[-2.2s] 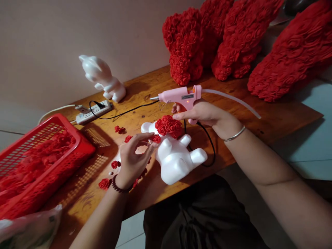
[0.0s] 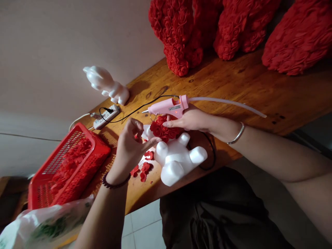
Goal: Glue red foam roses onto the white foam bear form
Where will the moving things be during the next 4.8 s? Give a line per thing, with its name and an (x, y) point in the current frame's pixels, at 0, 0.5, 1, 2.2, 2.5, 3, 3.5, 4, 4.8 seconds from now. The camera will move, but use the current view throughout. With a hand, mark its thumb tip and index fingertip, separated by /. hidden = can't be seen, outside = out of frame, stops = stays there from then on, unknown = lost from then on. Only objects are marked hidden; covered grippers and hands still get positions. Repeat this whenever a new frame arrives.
white foam bear with red roses on its face: (171, 147) (170, 146) (171, 147) (170, 147) (167, 148) (165, 145) (163, 145) (162, 146) (160, 146)
left hand: (161, 139)/(143, 133) (157, 138)/(153, 135) (170, 155)/(160, 144) (168, 154)/(162, 142) (163, 153)/(159, 140) (156, 150)/(152, 140) (154, 149)/(150, 139) (149, 139)/(142, 119) (152, 137)/(135, 121)
right hand: (163, 125)/(166, 124) (163, 127)/(168, 125) (162, 126)/(165, 122) (162, 127)/(166, 123) (159, 125)/(164, 124) (156, 114)/(155, 117) (155, 117)/(156, 119) (157, 119)/(155, 117) (158, 116)/(160, 118)

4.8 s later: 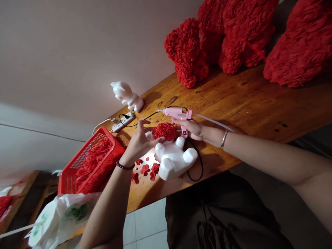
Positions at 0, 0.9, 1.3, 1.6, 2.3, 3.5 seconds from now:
white foam bear with red roses on its face: (170, 147) (169, 148) (167, 149) (170, 147) (156, 128) (177, 158)
pink hot glue gun: (177, 113) (177, 115) (181, 109) (188, 100) (203, 77) (217, 95)
left hand: (163, 138)/(150, 125) (164, 140)/(152, 125) (144, 135)/(145, 130) (152, 142)/(153, 132) (155, 139)/(140, 134) (151, 145)/(150, 123)
right hand: (169, 120)/(170, 123) (169, 122)/(168, 123) (174, 115)/(171, 116) (181, 105)/(180, 106) (184, 88)/(193, 94) (189, 119)/(209, 126)

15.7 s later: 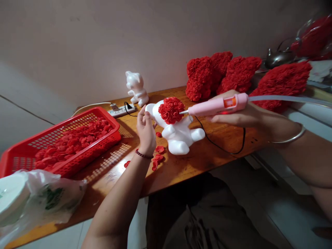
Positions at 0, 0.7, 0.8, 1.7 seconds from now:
pink hot glue gun: (218, 106) (202, 124) (201, 125) (226, 111)
left hand: (146, 111)/(147, 106) (148, 112)/(154, 109) (148, 111)/(153, 108) (157, 116)/(150, 105)
right hand: (212, 122)/(203, 120) (199, 134)/(208, 130) (200, 134)/(208, 129) (213, 122)/(223, 122)

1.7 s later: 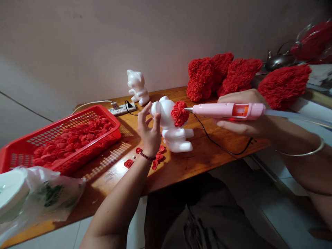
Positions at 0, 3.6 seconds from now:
white foam bear with red roses on its face: (173, 124) (178, 131)
pink hot glue gun: (228, 111) (208, 106)
left hand: (159, 115)/(152, 104) (153, 110)/(160, 110)
right hand: (215, 121)/(225, 122) (206, 118)/(208, 111)

